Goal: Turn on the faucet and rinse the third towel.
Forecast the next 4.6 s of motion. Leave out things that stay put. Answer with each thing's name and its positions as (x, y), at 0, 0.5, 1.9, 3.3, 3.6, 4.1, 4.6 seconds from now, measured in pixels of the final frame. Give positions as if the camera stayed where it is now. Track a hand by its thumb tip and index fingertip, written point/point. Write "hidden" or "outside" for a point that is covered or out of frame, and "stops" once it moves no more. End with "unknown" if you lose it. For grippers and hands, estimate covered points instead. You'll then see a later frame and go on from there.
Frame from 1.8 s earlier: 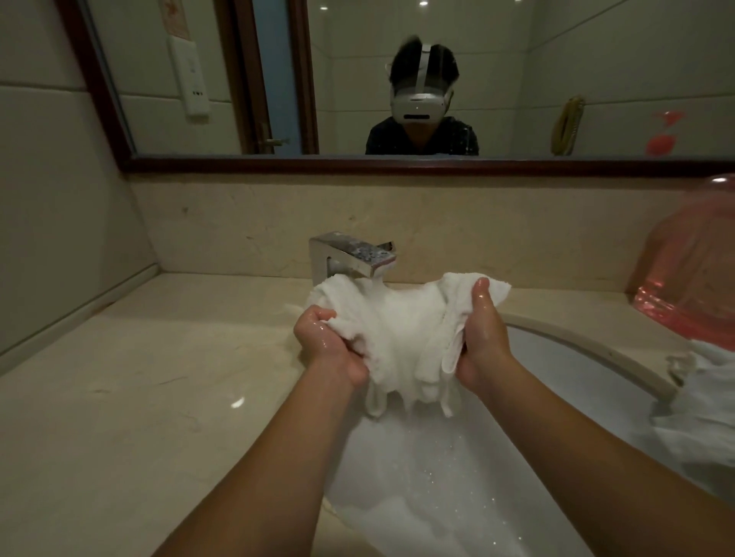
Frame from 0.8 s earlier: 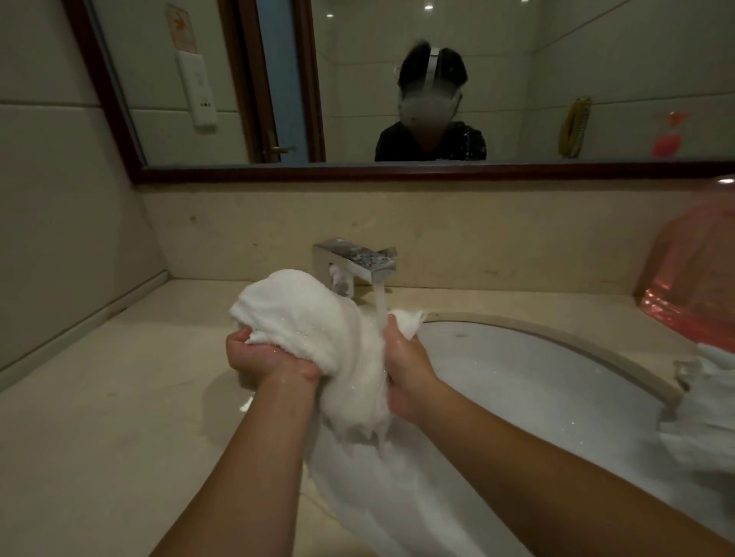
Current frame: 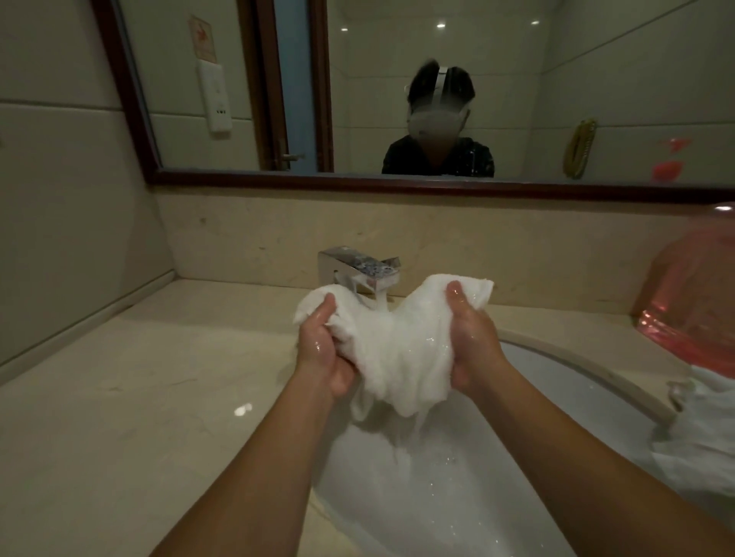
white towel: (397, 345) (420, 364) (410, 353) (388, 353) (400, 336) (399, 372) (405, 361)
left hand: (331, 296)/(357, 302) (355, 328)/(377, 318) (354, 303)/(377, 317) (360, 285)/(376, 309) (384, 283)/(387, 314) (332, 297)/(362, 333) (361, 280)/(351, 328)
right hand: (447, 286)/(432, 300) (483, 289)/(477, 306) (458, 279)/(427, 296) (403, 303)/(375, 324) (419, 307)/(404, 323) (439, 297)/(415, 331) (460, 296)/(427, 318)

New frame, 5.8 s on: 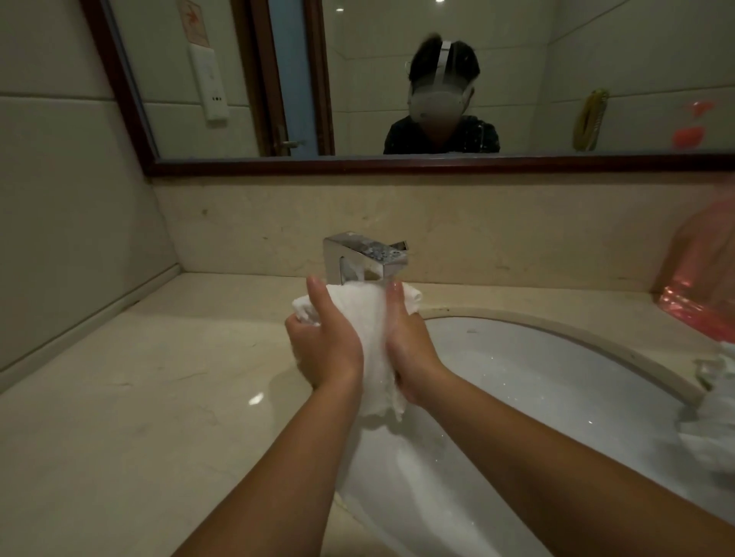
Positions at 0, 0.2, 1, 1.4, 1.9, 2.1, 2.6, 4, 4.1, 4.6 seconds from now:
white towel: (371, 339) (393, 349) (413, 350) (429, 344) (419, 337) (420, 337) (415, 334) (407, 348) (403, 349) (412, 341)
left hand: (306, 276)/(316, 306) (328, 274)/(348, 300) (345, 275)/(374, 297) (362, 284)/(405, 308) (356, 273)/(393, 310) (360, 268)/(379, 296) (362, 269)/(397, 298) (342, 269)/(388, 303) (344, 268)/(373, 296) (383, 273)/(394, 294)
right hand: (394, 272)/(365, 300) (423, 285)/(382, 318) (431, 284)/(450, 310) (456, 291)/(420, 305) (453, 292)/(423, 301) (454, 295)/(425, 299) (425, 293)/(431, 291) (425, 294)/(395, 309) (429, 284)/(385, 306) (428, 284)/(415, 310)

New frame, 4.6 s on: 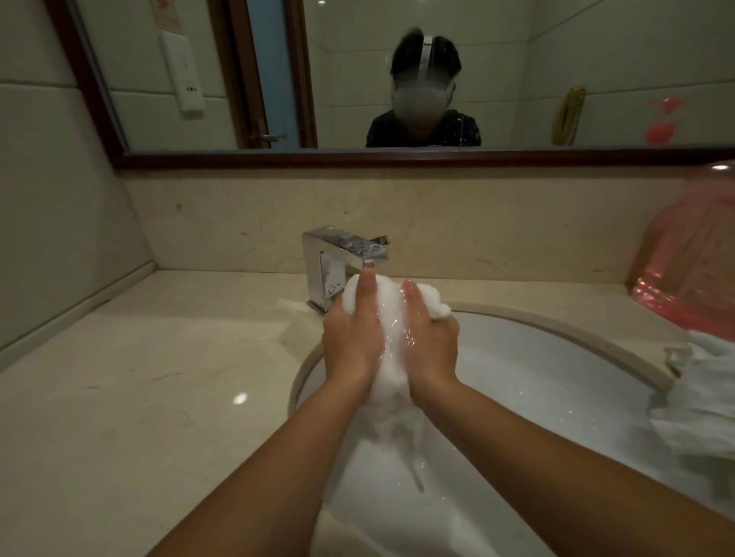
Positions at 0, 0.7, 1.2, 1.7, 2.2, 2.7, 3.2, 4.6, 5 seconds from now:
white towel: (393, 335) (398, 336) (391, 332) (383, 324) (395, 341) (398, 344) (380, 338) (394, 339) (384, 352)
left hand: (363, 267)/(375, 288) (336, 270)/(355, 296) (306, 273)/(341, 301) (321, 261)/(356, 278) (337, 266)/(377, 283) (340, 275)/(395, 303) (307, 264)/(354, 294) (338, 267)/(349, 281) (331, 263)/(350, 272)
right hand: (409, 278)/(396, 305) (429, 278)/(409, 296) (425, 285)/(395, 295) (405, 268)/(375, 283) (425, 270)/(399, 296) (431, 267)/(409, 293) (385, 275)/(383, 285) (416, 266)/(407, 289) (383, 274)/(395, 276)

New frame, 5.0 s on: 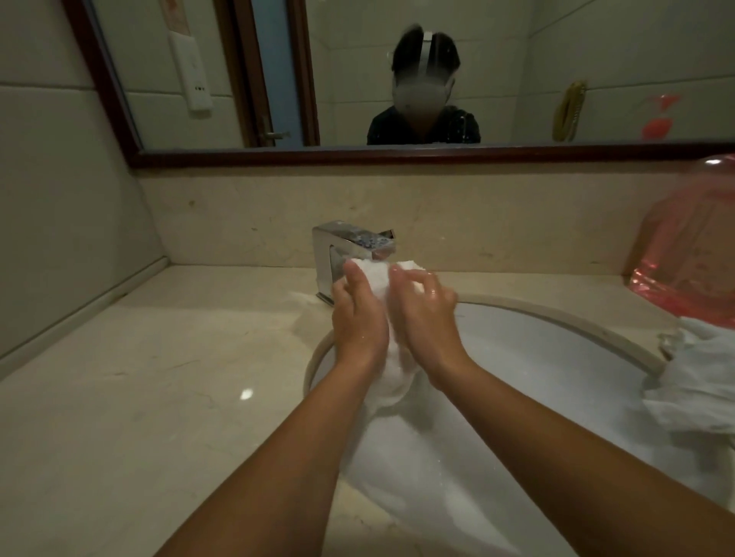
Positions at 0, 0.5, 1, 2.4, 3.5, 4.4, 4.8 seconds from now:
white towel: (392, 339) (408, 324) (396, 323) (389, 335) (398, 335) (403, 326) (401, 331)
left hand: (342, 255)/(359, 264) (354, 249)/(395, 288) (332, 247)/(359, 280) (335, 260)/(329, 283) (316, 265)/(341, 281) (351, 253)/(344, 294) (349, 254)/(349, 288)
right hand: (391, 265)/(401, 268) (435, 265)/(397, 281) (428, 259)/(402, 288) (419, 274)/(425, 271) (434, 297)/(414, 308) (460, 280)/(440, 269) (440, 263)/(404, 276)

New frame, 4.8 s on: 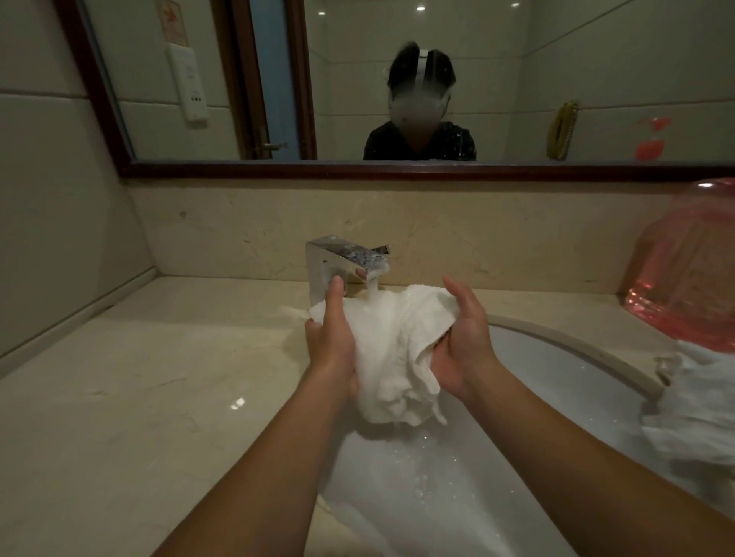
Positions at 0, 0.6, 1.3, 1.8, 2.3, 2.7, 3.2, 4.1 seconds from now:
white towel: (395, 350) (395, 353) (394, 356) (395, 356) (390, 358) (386, 386) (387, 369) (397, 356)
left hand: (343, 271)/(342, 304) (338, 266)/(340, 308) (338, 269)/(346, 302) (338, 269)/(346, 299) (354, 277)/(365, 314) (341, 285)/(381, 308) (334, 284)/(350, 303) (361, 261)/(401, 307)
right hand: (435, 282)/(399, 294) (422, 295)/(394, 303) (427, 294)/(393, 306) (426, 294)/(392, 307) (408, 289)/(402, 283) (377, 291)/(365, 301) (396, 287)/(388, 316) (427, 285)/(394, 301)

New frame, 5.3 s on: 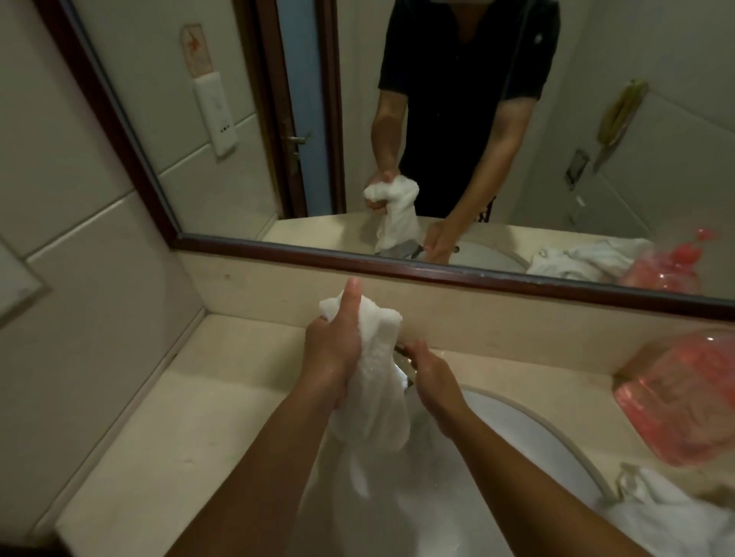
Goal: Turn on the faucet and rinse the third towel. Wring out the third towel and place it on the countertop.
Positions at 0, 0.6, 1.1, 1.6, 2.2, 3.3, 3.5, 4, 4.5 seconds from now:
white towel: (373, 373) (486, 220) (563, 313) (558, 259) (535, 276) (565, 274) (589, 267) (601, 250) (643, 226)
left hand: (354, 275)/(360, 310) (419, 54)/(442, 134) outside/(483, 45) outside outside outside outside outside outside/(650, 98)
right hand: (420, 338)/(396, 346) (503, 226)/(542, 174) (722, 78)/(614, 133) (659, 134)/(654, 151) outside/(662, 13) outside outside outside outside

